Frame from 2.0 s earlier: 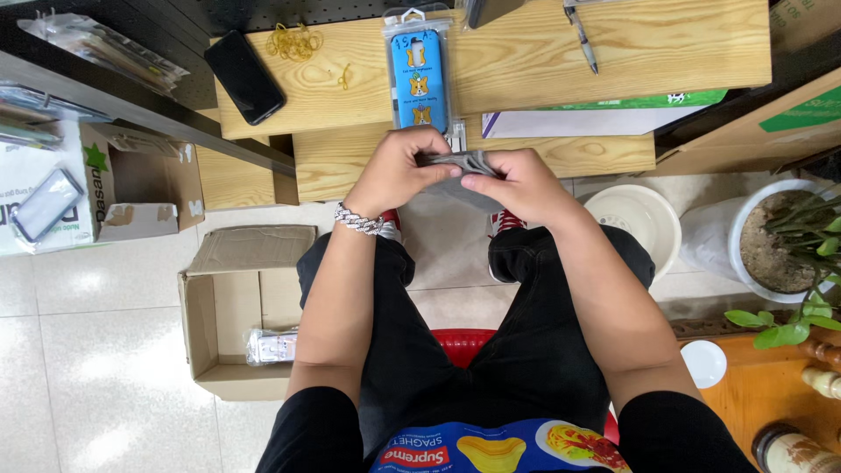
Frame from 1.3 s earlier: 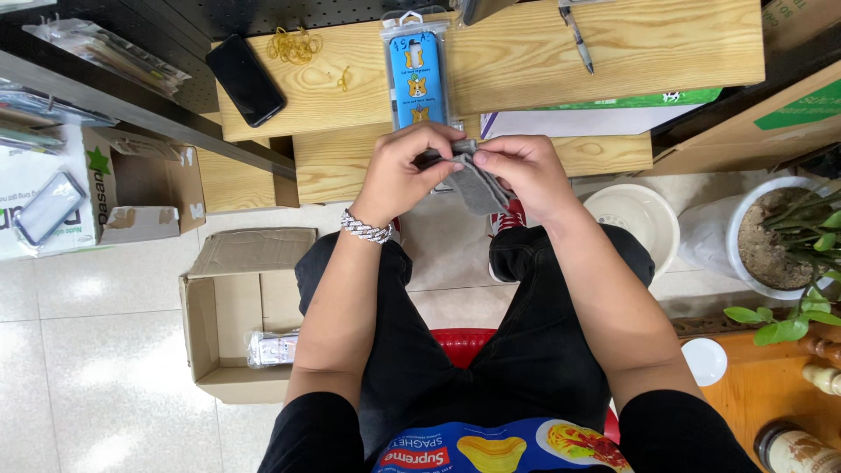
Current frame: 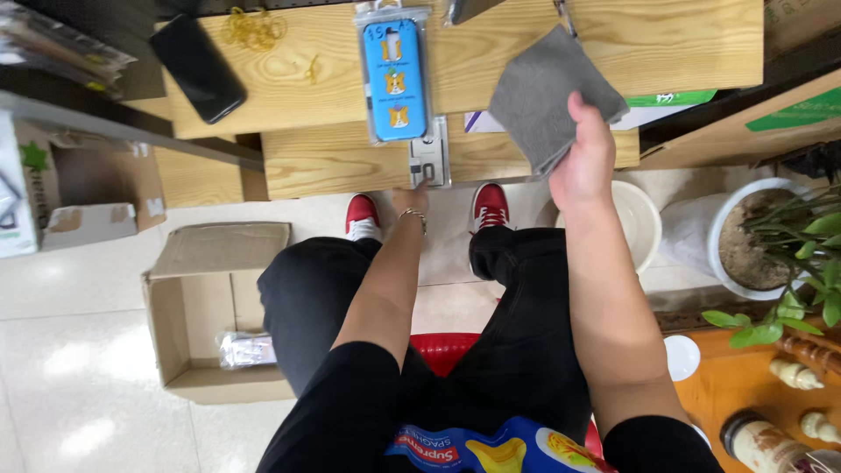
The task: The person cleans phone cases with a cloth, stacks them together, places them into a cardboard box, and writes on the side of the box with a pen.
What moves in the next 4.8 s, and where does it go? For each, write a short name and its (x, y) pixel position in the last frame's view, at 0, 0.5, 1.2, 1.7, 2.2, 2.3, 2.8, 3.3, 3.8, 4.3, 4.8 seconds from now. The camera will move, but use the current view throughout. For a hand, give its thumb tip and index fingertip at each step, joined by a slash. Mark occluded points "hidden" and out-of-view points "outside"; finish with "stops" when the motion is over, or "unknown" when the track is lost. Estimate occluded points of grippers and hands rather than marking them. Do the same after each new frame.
gray cleaning cloth: (549, 95) (559, 85) (492, 110) (446, 159) (466, 174) (467, 171) (410, 249) (518, 168) (436, 184) (389, 248) (477, 184)
clear phone case in white retail box: (428, 152) (468, 164) (435, 140) (428, 189) (442, 221) (442, 222) (386, 168) (432, 188) (425, 221) (356, 160) (398, 162)
left hand: (437, 175)/(405, 183) (481, 192)/(475, 186) (415, 152)/(435, 131) (413, 180)/(453, 161) (437, 203)/(477, 180) (434, 205)/(480, 193) (324, 158)/(414, 139) (407, 186)/(442, 153) (391, 175)/(454, 174) (289, 149)/(368, 109) (425, 230)/(362, 119)
right hand: (575, 103)/(566, 86) (578, 81)/(584, 66) (462, 130)/(466, 101) (443, 227)/(455, 135) (433, 230)/(455, 146) (430, 221)/(455, 142) (394, 296)/(367, 258) (510, 213)/(496, 141) (410, 246)/(402, 180) (377, 313)/(345, 271) (504, 199)/(504, 173)

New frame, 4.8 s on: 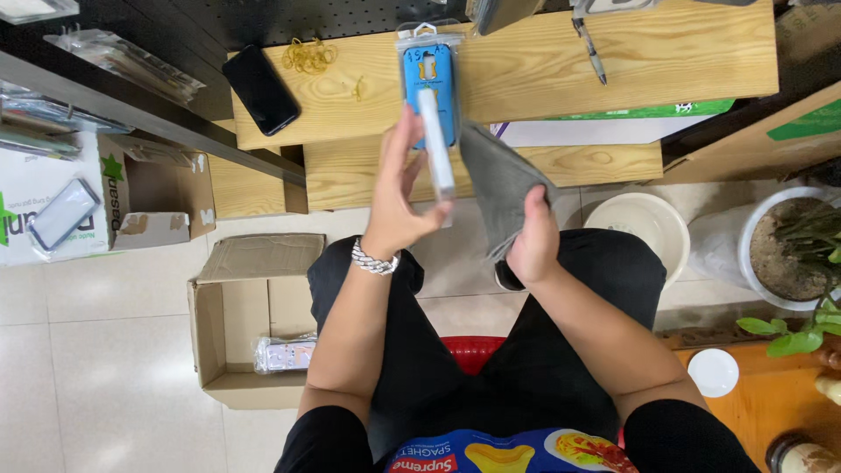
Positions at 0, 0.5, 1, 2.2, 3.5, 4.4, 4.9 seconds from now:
gray cleaning cloth: (502, 184) (510, 192) (503, 190) (500, 186) (555, 169) (544, 164) (532, 167)
clear phone case in white retail box: (436, 151) (467, 167) (453, 159) (430, 147) (496, 211) (465, 170) (466, 170)
left hand: (457, 215)/(405, 115) (482, 211)/(461, 139) (473, 200)/(444, 131) (447, 178)/(419, 116) (501, 258)/(512, 179) (479, 211)/(483, 147) (483, 210)/(477, 146)
right hand: (528, 196)/(527, 175) (528, 214)/(509, 188) (507, 212)/(497, 179) (520, 176)/(528, 185) (600, 183)/(551, 121) (583, 162)/(540, 124) (559, 176)/(519, 141)

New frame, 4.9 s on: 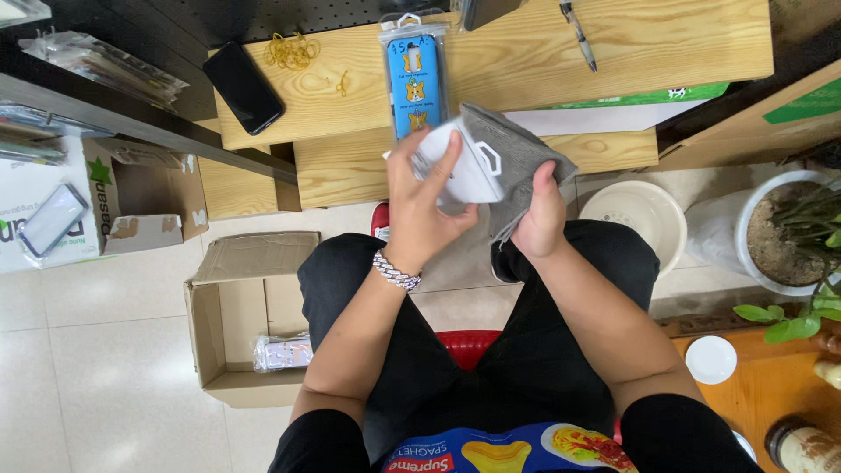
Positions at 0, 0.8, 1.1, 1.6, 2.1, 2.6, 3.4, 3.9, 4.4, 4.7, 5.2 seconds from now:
gray cleaning cloth: (518, 160) (496, 143) (491, 145) (477, 150) (520, 138) (470, 155) (515, 155) (525, 154) (517, 132) (489, 175) (487, 177)
clear phone case in white retail box: (451, 166) (430, 180) (418, 177) (400, 169) (409, 162) (405, 167) (455, 170) (482, 199) (477, 181) (411, 149) (405, 153)
left hand: (470, 205)/(459, 141) (468, 213)/(471, 146) (460, 204)/(448, 139) (445, 191)/(418, 128) (441, 193)/(432, 130) (453, 191)/(426, 129) (478, 206)/(461, 143) (497, 240)/(493, 168) (492, 226)/(479, 151) (438, 180)/(403, 120) (445, 175)/(416, 127)
right hand: (545, 169)/(504, 134) (485, 168)/(482, 119) (482, 175)/(473, 127) (472, 177)/(463, 130) (548, 100)/(570, 126) (462, 194)/(452, 150) (532, 167)/(505, 135) (556, 169)/(505, 118) (539, 163)/(521, 125) (521, 181)/(509, 153) (474, 190)/(473, 147)

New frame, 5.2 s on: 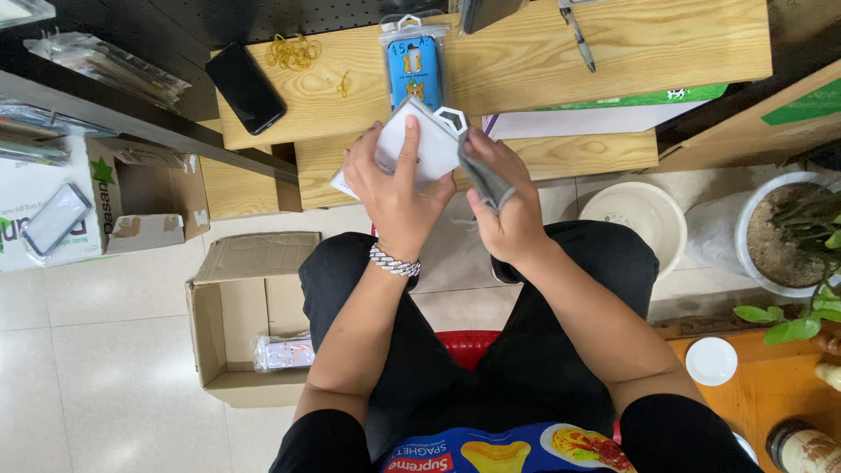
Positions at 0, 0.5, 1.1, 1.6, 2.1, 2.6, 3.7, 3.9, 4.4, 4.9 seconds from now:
gray cleaning cloth: (484, 176) (472, 158) (422, 223) (518, 166) (461, 185) (415, 247) (455, 227) (459, 220) (444, 203) (439, 210)
clear phone case in white retail box: (403, 152) (447, 206) (408, 160) (430, 175) (450, 207) (380, 158) (377, 143) (354, 148) (384, 169) (382, 172)
left hand: (443, 175)/(414, 126) (451, 178)/(461, 128) (347, 142)/(432, 129) (388, 148)/(441, 138) (431, 162)/(472, 167) (327, 138)/(384, 111) (360, 163)/(379, 122) (298, 150)/(356, 124) (338, 165)/(403, 150) (339, 174)/(401, 156)
right hand: (471, 189)/(470, 146) (468, 216)/(459, 142) (405, 286)/(379, 244) (535, 183)/(535, 150) (434, 240)/(426, 182) (410, 307)/(381, 269) (451, 216)/(432, 202) (481, 223)/(465, 204) (421, 254)/(418, 207) (414, 262)/(410, 214)

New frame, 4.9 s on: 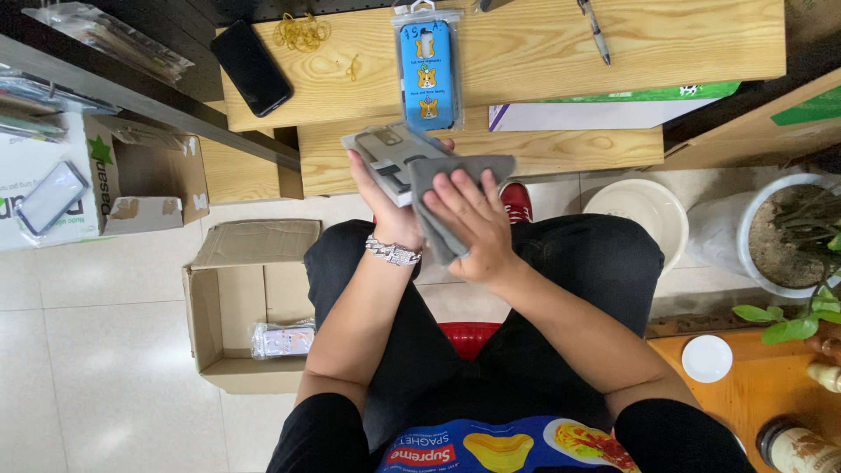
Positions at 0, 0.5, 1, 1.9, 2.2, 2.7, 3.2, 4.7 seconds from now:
gray cleaning cloth: (455, 197) (530, 156) (507, 186) (556, 158) (497, 209) (494, 208) (554, 156) (489, 167)
clear phone case in white retail box: (394, 158) (437, 143) (458, 166) (485, 182) (426, 141) (390, 123) (471, 156) (464, 182)
left hand: (352, 158)/(413, 143) (399, 132)/(413, 115) (426, 149)/(430, 112) (442, 163)/(444, 114) (385, 142)/(368, 94) (335, 133)/(400, 86) (492, 174)/(460, 116) (482, 189)/(456, 128)
right hand: (427, 250)/(425, 201) (557, 173)/(560, 152) (522, 244)/(490, 175) (556, 197)/(552, 131) (504, 227)/(482, 177) (519, 201)/(511, 185) (554, 189)/(546, 134) (479, 210)/(475, 158)

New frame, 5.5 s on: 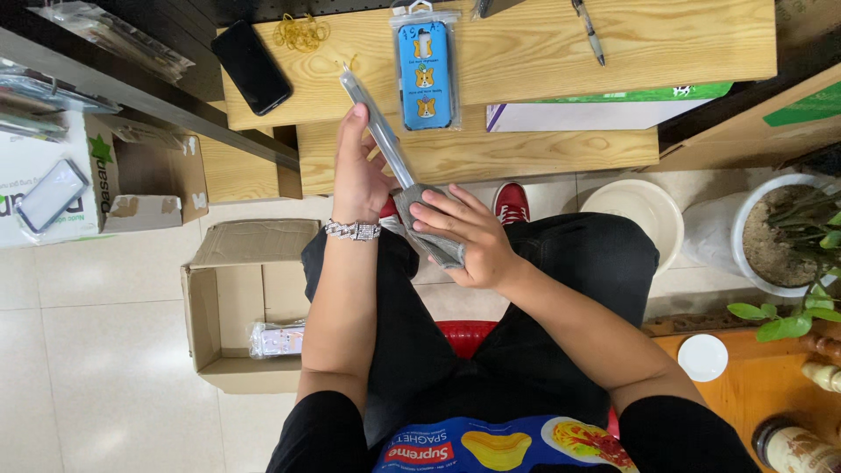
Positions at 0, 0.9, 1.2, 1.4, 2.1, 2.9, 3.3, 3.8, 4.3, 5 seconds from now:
gray cleaning cloth: (431, 226) (483, 161) (430, 214) (431, 227) (548, 146) (480, 227) (547, 153) (491, 167) (437, 232) (485, 151)
clear phone case in white retail box: (384, 142) (454, 157) (394, 142) (373, 141) (482, 193) (403, 135) (443, 181) (476, 220) (415, 163) (458, 199)
left hand: (362, 114)/(362, 111) (456, 165)/(427, 117) (387, 127)/(377, 109) (339, 108)/(345, 106) (455, 149)/(474, 156) (376, 123)/(358, 109) (430, 172)/(459, 124) (440, 168)/(487, 146) (341, 126)/(422, 97) (419, 147)/(456, 107)
right hand: (428, 264)/(414, 231) (472, 194)/(470, 152) (423, 252)/(413, 214) (424, 268)/(412, 233) (555, 180)/(546, 119) (494, 243)/(457, 211) (560, 151)/(549, 130) (449, 233)/(453, 165) (420, 300)/(392, 260) (470, 210)/(466, 141)

